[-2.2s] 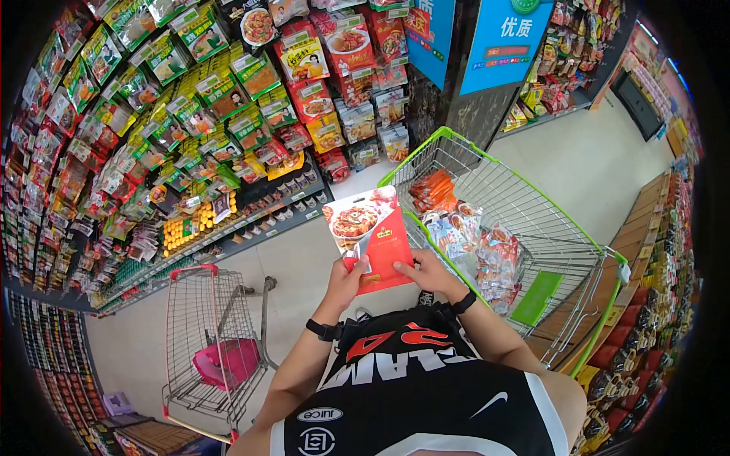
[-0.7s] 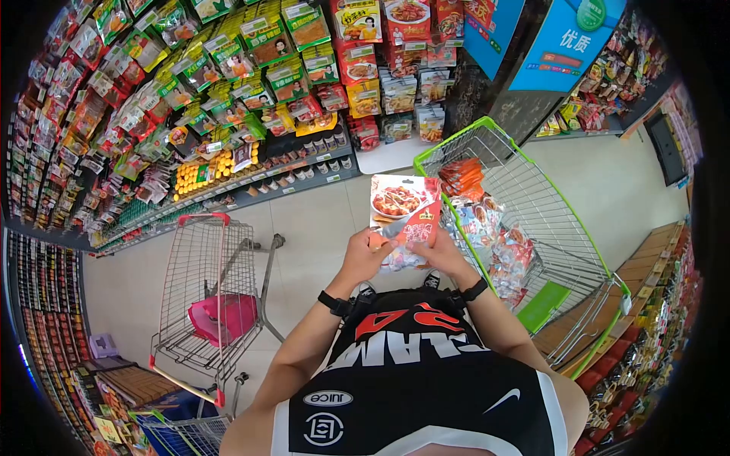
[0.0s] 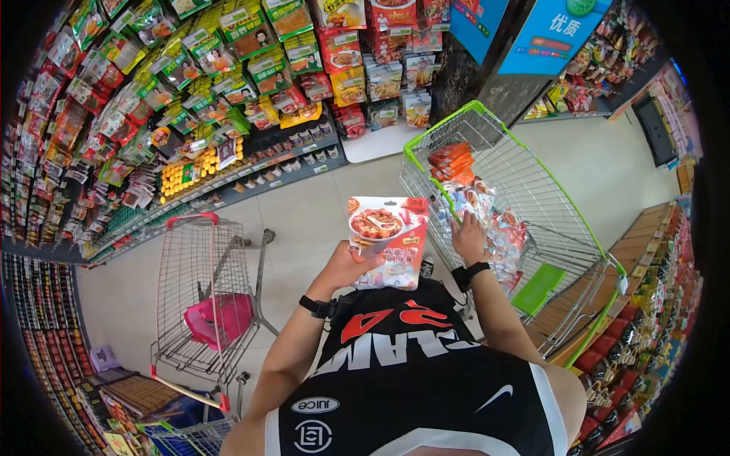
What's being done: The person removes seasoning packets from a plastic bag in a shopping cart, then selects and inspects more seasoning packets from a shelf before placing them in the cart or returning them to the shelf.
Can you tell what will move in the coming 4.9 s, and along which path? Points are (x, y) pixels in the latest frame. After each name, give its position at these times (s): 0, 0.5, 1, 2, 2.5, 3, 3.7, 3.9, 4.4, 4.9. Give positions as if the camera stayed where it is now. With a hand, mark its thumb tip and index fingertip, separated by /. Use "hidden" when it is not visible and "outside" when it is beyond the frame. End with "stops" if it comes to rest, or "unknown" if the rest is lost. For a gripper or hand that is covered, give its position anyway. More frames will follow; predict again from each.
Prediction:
red and white seasoning packet: (387, 242) (422, 241) (448, 235) (511, 224) (515, 240) (533, 248) (471, 272) (457, 296) (498, 278) (508, 286)
green-trimmed shopping cart: (513, 226) (522, 226) (535, 220) (561, 200) (575, 197) (573, 202) (562, 194) (558, 194) (572, 204) (588, 220)
left hand: (380, 259)/(380, 249) (412, 251)/(412, 246) (438, 247)/(438, 239) (505, 236)/(502, 229) (509, 248)/(505, 247) (529, 253)/(525, 250) (470, 283)/(468, 275) (454, 303)/(450, 295) (497, 287)/(490, 278) (506, 299)/(498, 291)
right hand: (454, 218)/(467, 213) (466, 227)/(473, 235) (483, 214)/(487, 224) (527, 204)/(529, 212) (544, 218)/(549, 224) (543, 235)/(548, 238) (546, 233)/(551, 230) (545, 227)/(550, 226) stops

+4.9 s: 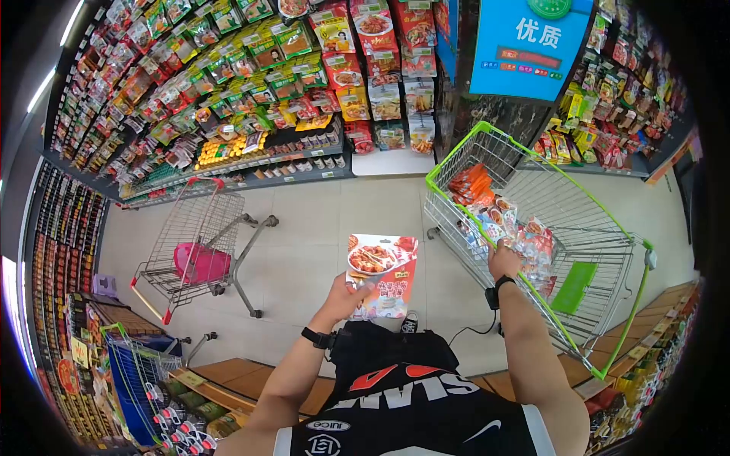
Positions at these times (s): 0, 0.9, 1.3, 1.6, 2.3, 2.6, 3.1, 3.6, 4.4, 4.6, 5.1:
red and white seasoning packet: (381, 275) (383, 259) (393, 239) (399, 253) (402, 263) (382, 255) (377, 271) (376, 267) (397, 290) (400, 287) (410, 266)
left hand: (371, 285)/(370, 277) (376, 272)/(375, 261) (399, 266)/(393, 245) (390, 281)/(381, 255) (390, 295)/(390, 289) (381, 287)/(380, 281) (379, 296)/(380, 287) (383, 296)/(386, 281) (395, 311)/(404, 310) (397, 307)/(408, 302) (403, 291)/(406, 293)
right hand: (490, 245)/(500, 246) (491, 240)/(503, 237) (399, 271)/(395, 242) (394, 270)/(390, 251) (405, 271)/(405, 259) (404, 284)/(399, 277) (402, 292)/(398, 283) (395, 296)/(403, 262) (410, 322)/(402, 303) (409, 320)/(402, 300) (418, 293)/(415, 277)

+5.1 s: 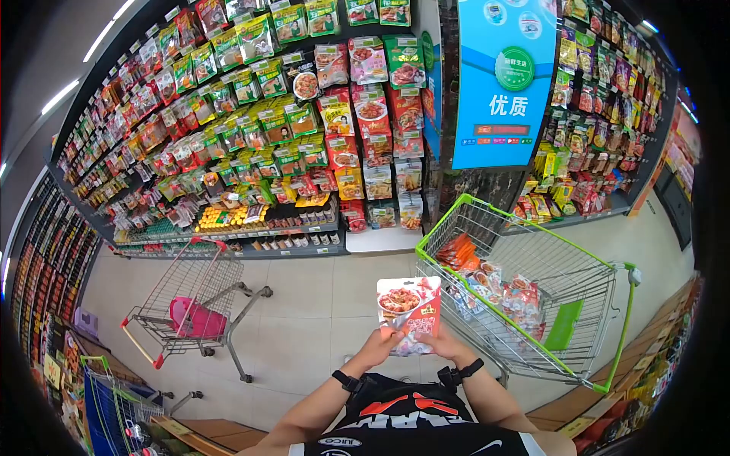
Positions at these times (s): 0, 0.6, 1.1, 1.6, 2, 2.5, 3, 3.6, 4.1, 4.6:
red and white seasoning packet: (408, 313) (367, 264) (333, 227) (311, 192) (313, 149) (327, 108) (325, 89) (333, 88) (343, 88) (339, 89)
left hand: (404, 334)/(405, 338) (369, 287)/(368, 288) (321, 239)/(325, 249) (299, 202)/(305, 209) (304, 160)/(310, 163) (324, 123)/(322, 119) (319, 100)/(318, 98) (322, 97)/(325, 99) (326, 103)/(326, 94) (328, 100)/(327, 94)
right hand: (416, 335)/(413, 323) (390, 277)/(386, 275) (355, 235)/(349, 235) (324, 204)/(327, 190) (329, 160)/(333, 147) (342, 116)/(344, 106) (330, 100)/(341, 87) (338, 98)/(352, 87) (346, 98)/(349, 94) (345, 99)/(348, 95)

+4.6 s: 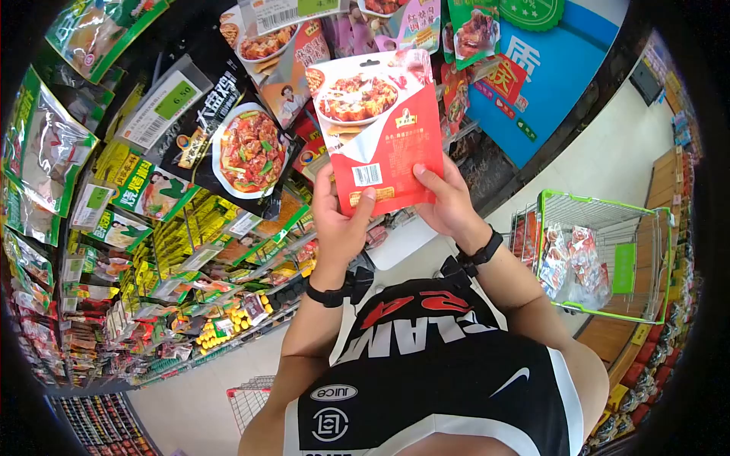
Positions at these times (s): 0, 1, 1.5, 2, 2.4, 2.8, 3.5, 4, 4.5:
red and white seasoning packet: (379, 132) (369, 114) (364, 115) (378, 124) (391, 124) (409, 198) (483, 212) (560, 153) (628, 261)
red and white seasoning packet: (277, 59) (277, 59) (277, 59) (277, 59) (277, 59) (277, 59) (278, 60) (245, 63) (261, 56)
left hand: (372, 187)/(347, 160) (363, 163)/(349, 145) (362, 164)/(344, 145) (373, 173)/(346, 150) (396, 188)/(345, 148) (420, 233)/(409, 191) (312, 74)/(239, 64) (319, 76)/(274, 55) (356, 70)/(303, 69)
right hand: (420, 166)/(409, 142) (406, 148)/(397, 124) (402, 149)/(393, 126) (413, 159)/(404, 134) (433, 167)/(412, 143) (408, 205)/(420, 149) (471, 229)/(465, 217) (558, 187)/(550, 171) (610, 264)/(604, 267)

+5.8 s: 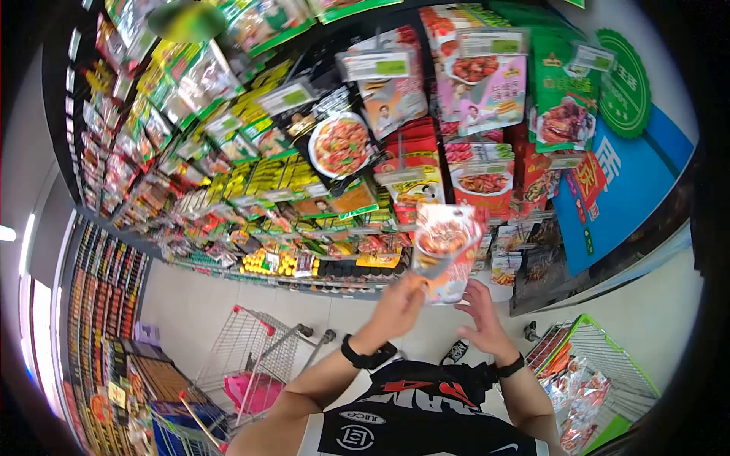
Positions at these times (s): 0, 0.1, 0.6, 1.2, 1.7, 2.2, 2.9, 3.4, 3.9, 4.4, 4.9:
red and white seasoning packet: (445, 253) (443, 274) (391, 352) (329, 374) (339, 378) (325, 368) (398, 361) (413, 336) (350, 342) (343, 360) (280, 353)
red-trimmed shopping cart with pink seat: (242, 374) (242, 374) (227, 374) (234, 376) (238, 368) (247, 378) (276, 388) (289, 391) (283, 379) stops
left hand: (422, 290)/(422, 281) (425, 318)/(426, 305) (272, 366)/(262, 357) (262, 401)/(252, 392) (254, 386)/(247, 386) (272, 391)/(259, 389) (309, 405)/(290, 398) (322, 406)/(306, 401) (334, 400)/(337, 366) (352, 388)/(349, 372) (285, 363)/(288, 363)
right hand: (459, 320)/(470, 286) (441, 319)/(452, 283) (363, 370)/(339, 373) (302, 398)/(295, 408) (305, 398)/(303, 406) (288, 393)/(288, 404) (354, 384)/(336, 394) (378, 366)/(359, 380) (365, 368)/(365, 353) (357, 386)/(352, 376) (315, 369)/(318, 363)

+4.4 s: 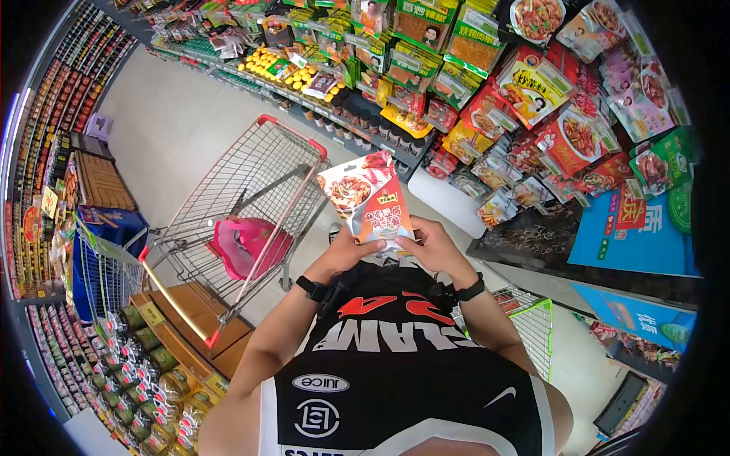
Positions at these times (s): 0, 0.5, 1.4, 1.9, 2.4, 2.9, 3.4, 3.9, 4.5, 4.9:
red and white seasoning packet: (367, 203) (260, 168) (288, 172) stops
red and white seasoning packet: (593, 31) (593, 31) (593, 31) (593, 31) (593, 29) (604, 36) (620, 52) (560, 58) (477, 60) (450, 59)
left hand: (384, 243)/(383, 221) (267, 181)/(269, 182) (269, 185)/(271, 189) (284, 160)/(285, 163) (379, 158)/(379, 161) (366, 180)/(365, 190) (359, 180)/(356, 184) (386, 133)/(386, 130) (424, 96)/(434, 81) (426, 106)/(422, 82)
right hand: (399, 243)/(394, 228) (342, 199)/(344, 193) (319, 163)/(322, 155) (529, 79)/(528, 79) (599, 56)/(581, 57) (605, 75)/(593, 69) (616, 88)/(616, 82) (537, 107)/(554, 93) (467, 117)/(479, 100) (440, 119)/(452, 102)

